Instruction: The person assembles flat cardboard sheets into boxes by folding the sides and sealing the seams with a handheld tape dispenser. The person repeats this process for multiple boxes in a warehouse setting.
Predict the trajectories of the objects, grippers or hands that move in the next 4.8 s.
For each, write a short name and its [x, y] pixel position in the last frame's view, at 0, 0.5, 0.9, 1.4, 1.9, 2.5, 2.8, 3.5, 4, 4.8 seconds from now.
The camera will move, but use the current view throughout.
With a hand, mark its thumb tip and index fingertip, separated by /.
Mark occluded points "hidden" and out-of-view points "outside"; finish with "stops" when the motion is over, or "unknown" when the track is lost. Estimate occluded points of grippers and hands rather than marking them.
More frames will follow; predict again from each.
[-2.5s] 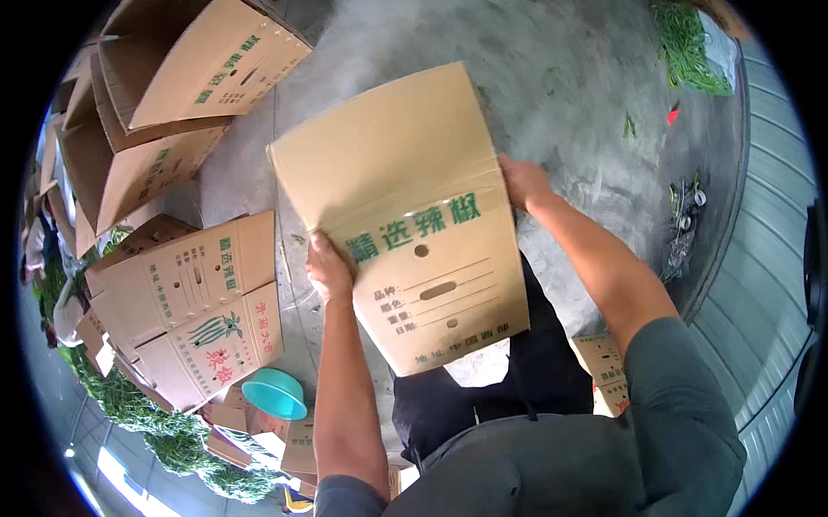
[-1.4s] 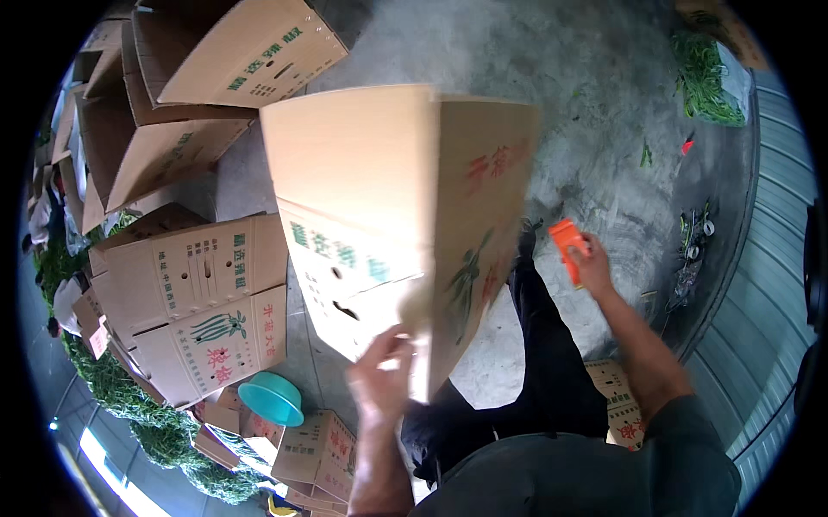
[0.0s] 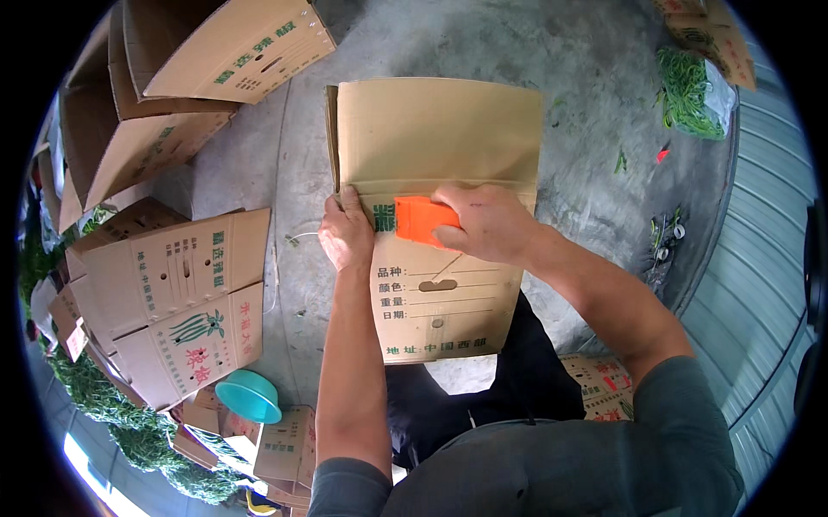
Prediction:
brown printed cardboard box: [437, 213] [425, 216] [459, 209] [393, 33] [361, 44] stops
brown printed cardboard box: [179, 304] [179, 304] [179, 304] [179, 304] [179, 304] [165, 305] [200, 347] [275, 364] [265, 363] [335, 366]
orange tape dispenser: [424, 220] [536, 205] [526, 199] [508, 189] [510, 297] [533, 322] [481, 320] [521, 328] [476, 359] [443, 422]
left hand: [343, 185]/[343, 196] [343, 183]/[344, 200] [369, 176]/[370, 191] [263, 188]/[255, 184] [174, 329]/[163, 333] [107, 295]/[99, 304] [152, 355]/[158, 361] [272, 420]/[263, 437] [247, 431]/[254, 420] [362, 425]/[351, 415]
right hand: [448, 229]/[445, 202] [539, 212]/[540, 198] [538, 190]/[532, 188] [513, 187]/[515, 172] [508, 301]/[515, 281] [531, 325]/[541, 306] [481, 321]/[487, 297] [520, 325]/[518, 310] [467, 362]/[464, 340] [451, 451]/[449, 426]

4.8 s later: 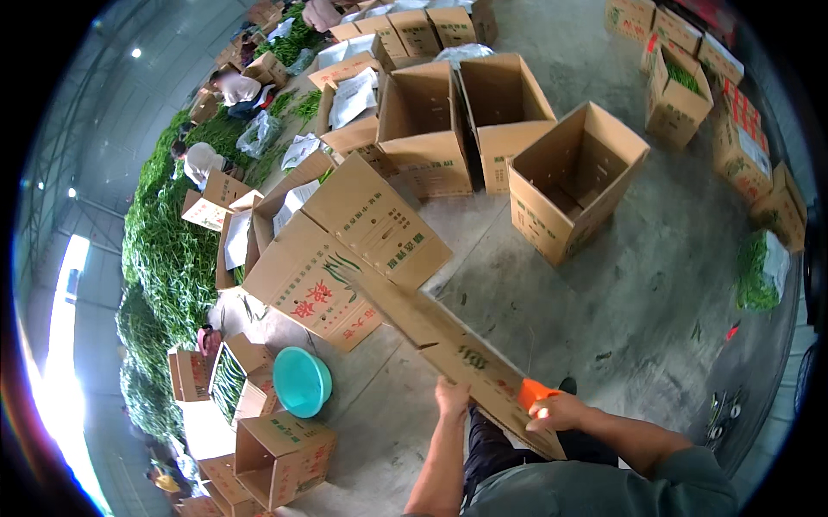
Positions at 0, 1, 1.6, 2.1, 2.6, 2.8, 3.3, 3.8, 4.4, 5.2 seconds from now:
brown printed cardboard box: [459, 355] [499, 349] [513, 358] [507, 364] [510, 347] [490, 355] [501, 350] [500, 342] [499, 332] [504, 343]
orange tape dispenser: [538, 396] [603, 309] [603, 317] [593, 314] [596, 310] [580, 319] [545, 332] [507, 333] [499, 349] [486, 307]
left hand: [472, 376]/[466, 369] [461, 423]/[451, 411] [467, 319]/[446, 298] [488, 348]/[471, 331] [529, 399]/[519, 403] [515, 378]/[505, 380] [511, 372]/[501, 381] [518, 384]/[510, 387] [488, 327]/[493, 335] [501, 270]/[486, 275]
right hand: [530, 427]/[534, 413] [586, 337]/[589, 326] [585, 341]/[588, 330] [577, 340]/[579, 326] [581, 338]/[584, 321] [552, 353]/[560, 327] [526, 360]/[527, 338] [508, 353]/[503, 343] [501, 370]/[498, 361] [485, 311]/[485, 304]

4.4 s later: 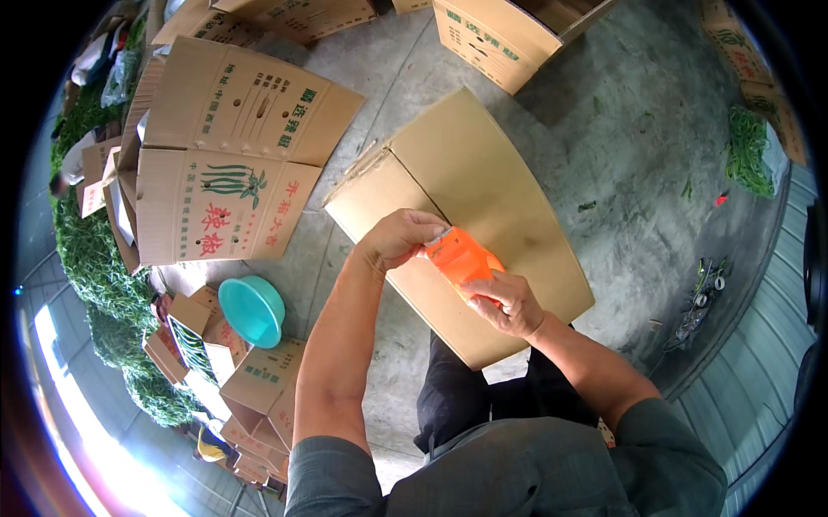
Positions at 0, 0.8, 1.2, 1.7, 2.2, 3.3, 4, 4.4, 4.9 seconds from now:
brown printed cardboard box: [459, 226] [467, 228] [464, 228] [465, 226] [463, 232] [465, 230] [452, 218] [461, 208] [447, 221]
orange tape dispenser: [464, 262] [429, 195] [522, 326] [529, 334] [529, 357] [618, 183] [598, 214] [588, 228] [516, 276]
left hand: [439, 222]/[449, 231] [443, 118]/[419, 127] [424, 100]/[397, 114] [504, 237]/[494, 201] [500, 335]/[508, 332] [402, 272]/[409, 268] [327, 263]/[347, 239] [434, 308]/[453, 307] [467, 262]/[487, 251]
right hand: [473, 297]/[466, 287] [428, 205]/[426, 187] [525, 348]/[523, 338] [522, 320]/[528, 310] [539, 383]/[530, 344] [625, 190]/[610, 168] [548, 145]/[558, 123] [585, 241]/[596, 215] [541, 306]/[517, 257]

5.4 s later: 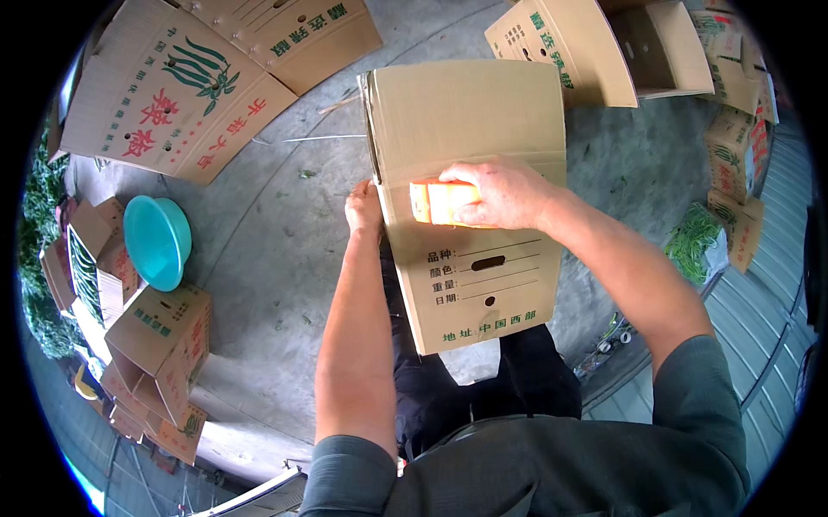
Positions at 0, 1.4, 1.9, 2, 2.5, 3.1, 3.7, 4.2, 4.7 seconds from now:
brown printed cardboard box: [468, 204] [520, 192] [499, 188] [504, 194] [412, 178] [534, 203] [520, 202] [525, 192] [497, 185]
orange tape dispenser: [444, 203] [596, 224] [608, 223] [613, 226] [541, 262] [606, 281] [511, 197] [533, 189] [563, 181]
left hand: [368, 181]/[370, 185] [491, 191]/[453, 177] [386, 200]/[403, 207] [389, 197]/[406, 209] [413, 312]/[390, 291] [512, 271]/[487, 246] [371, 162]/[375, 164] [434, 146]/[418, 160] [383, 143]/[378, 161]
right hand: [463, 213]/[449, 180] [582, 241]/[610, 226] [597, 239]/[624, 224] [603, 241]/[629, 226] [540, 269]/[553, 248] [608, 305]/[619, 271] [531, 209]/[521, 171] [548, 203]/[543, 173] [566, 181]/[564, 171]

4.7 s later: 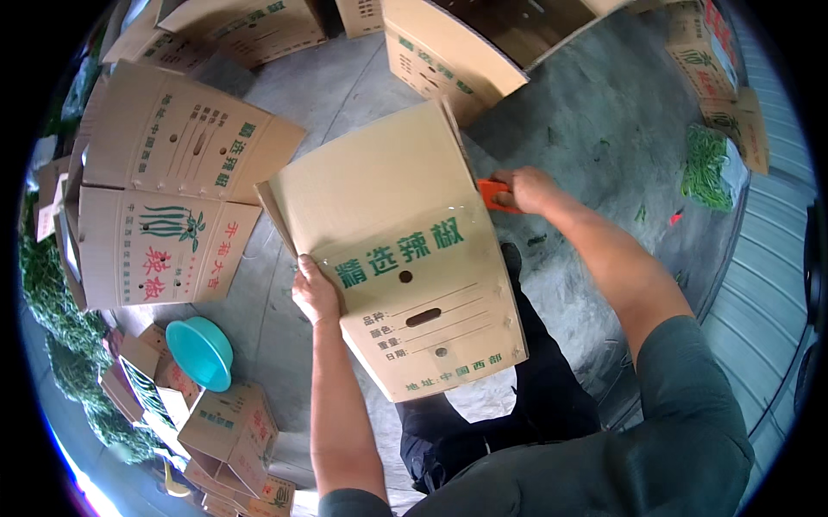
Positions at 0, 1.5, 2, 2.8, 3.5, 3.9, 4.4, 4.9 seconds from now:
brown printed cardboard box: [401, 252] [360, 104] stops
brown printed cardboard box: [179, 187] [179, 187] [179, 187] [191, 193] [214, 191] [256, 222] [280, 198] [238, 256]
orange tape dispenser: [497, 195] [558, 323] [418, 287] [349, 319] [340, 326] [352, 340] [376, 397] [432, 444]
left hand: [302, 255]/[315, 263] [335, 380]/[331, 373] [206, 345]/[212, 346] [107, 284]/[103, 281] [121, 293]/[119, 290] [183, 363]/[181, 359] [231, 395]/[225, 386] [224, 401]/[224, 398]
right hand: [498, 194]/[495, 183] [548, 319]/[557, 303] [411, 286]/[414, 267] [333, 325]/[351, 308] [322, 336]/[345, 312] [340, 350]/[349, 327] [367, 406]/[374, 381] [428, 453]/[441, 427]

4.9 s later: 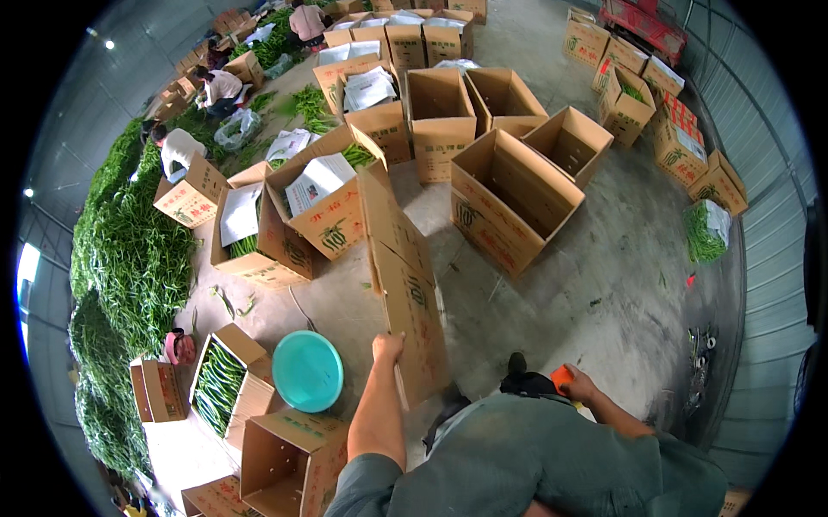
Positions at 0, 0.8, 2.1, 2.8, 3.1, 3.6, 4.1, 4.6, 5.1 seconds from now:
brown printed cardboard box: [404, 284] [453, 301] [494, 332] [482, 331] [476, 315] [473, 318] [486, 313] [480, 318] [490, 301]
orange tape dispenser: [563, 380] [529, 340] [579, 304] [567, 298] [568, 296] [530, 317] [534, 306] [493, 314] [495, 315]
left hand: [404, 332]/[393, 342] [462, 288]/[450, 297] [458, 298]/[442, 279] [532, 411]/[523, 396] [500, 360]/[489, 360] [454, 350]/[444, 360] [509, 355]/[496, 351] [488, 359]/[485, 359] [485, 300]/[485, 308]
right hand: [561, 387]/[567, 364] [522, 369]/[528, 354] [563, 323]/[567, 316] [554, 323]/[555, 302] [552, 324]/[553, 300] [516, 343]/[511, 323] [522, 328]/[517, 311] [495, 328]/[494, 322] [497, 334]/[496, 326]

